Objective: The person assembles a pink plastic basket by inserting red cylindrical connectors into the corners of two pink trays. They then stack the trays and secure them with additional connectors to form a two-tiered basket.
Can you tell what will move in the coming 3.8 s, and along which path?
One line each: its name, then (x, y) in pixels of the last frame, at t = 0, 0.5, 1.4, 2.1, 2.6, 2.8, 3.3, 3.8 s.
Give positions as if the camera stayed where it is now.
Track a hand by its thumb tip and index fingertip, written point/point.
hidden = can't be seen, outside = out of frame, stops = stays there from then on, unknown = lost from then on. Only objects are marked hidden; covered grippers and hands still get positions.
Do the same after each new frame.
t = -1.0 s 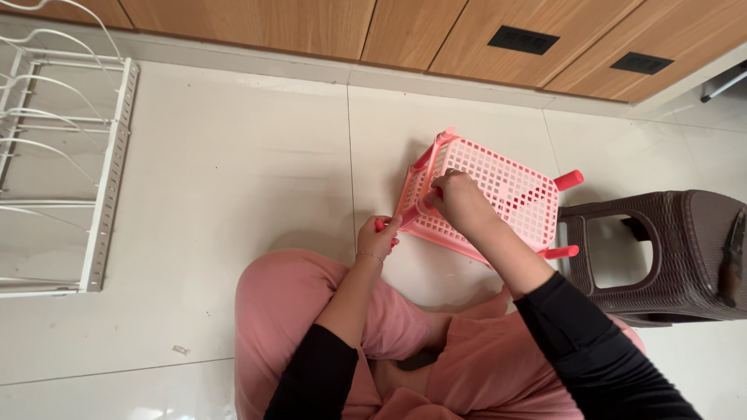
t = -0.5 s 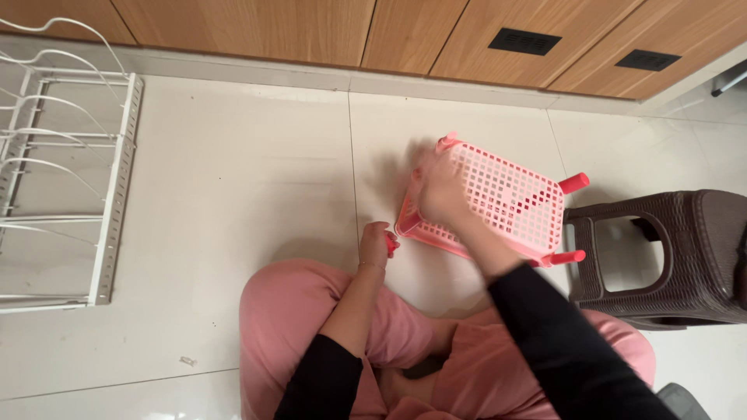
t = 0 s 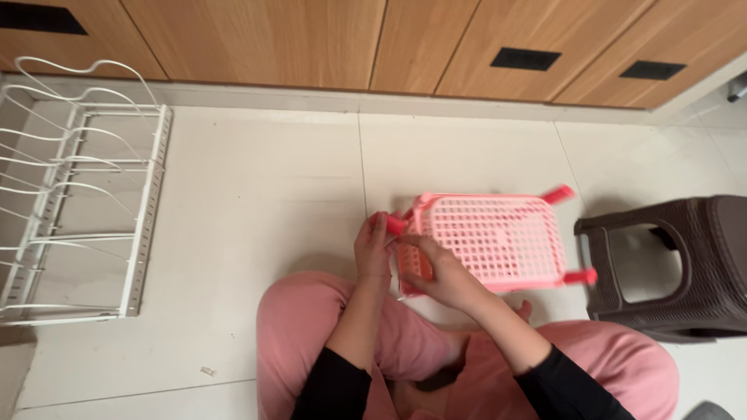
pink two-tier plastic basket: (486, 243) (483, 245) (481, 245) (487, 243) (485, 244) (485, 244) (498, 229) (467, 237)
red cylindrical connector: (391, 223) (426, 215) (427, 197) (427, 202) (430, 199) (430, 199) (439, 158) hidden
left hand: (379, 218)/(384, 215) (399, 222)/(399, 216) (425, 239)/(423, 239) (423, 243)/(420, 243) (412, 234)/(403, 223) (413, 232)/(398, 210) (455, 265)/(451, 251) (424, 192)/(422, 207)
right hand: (405, 279)/(405, 240) (425, 230)/(422, 205) (428, 208)/(420, 194) (419, 168)/(419, 153) (552, 250)/(553, 232) (605, 265)/(615, 243) (580, 273)/(607, 237) (541, 302)/(564, 243)

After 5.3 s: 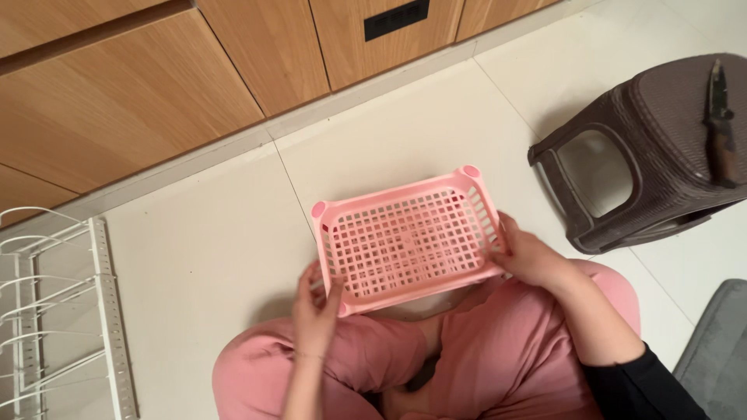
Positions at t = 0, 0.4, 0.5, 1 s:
pink two-tier plastic basket: (406, 243) (372, 179) (363, 155) (366, 151)
left hand: (336, 279)/(320, 261) (306, 205)/(296, 197) (302, 176)/(289, 167) (316, 181)/(283, 160)
right hand: (485, 252)/(498, 211) (450, 188)/(465, 151) (438, 180)/(453, 136) (435, 188)/(453, 139)

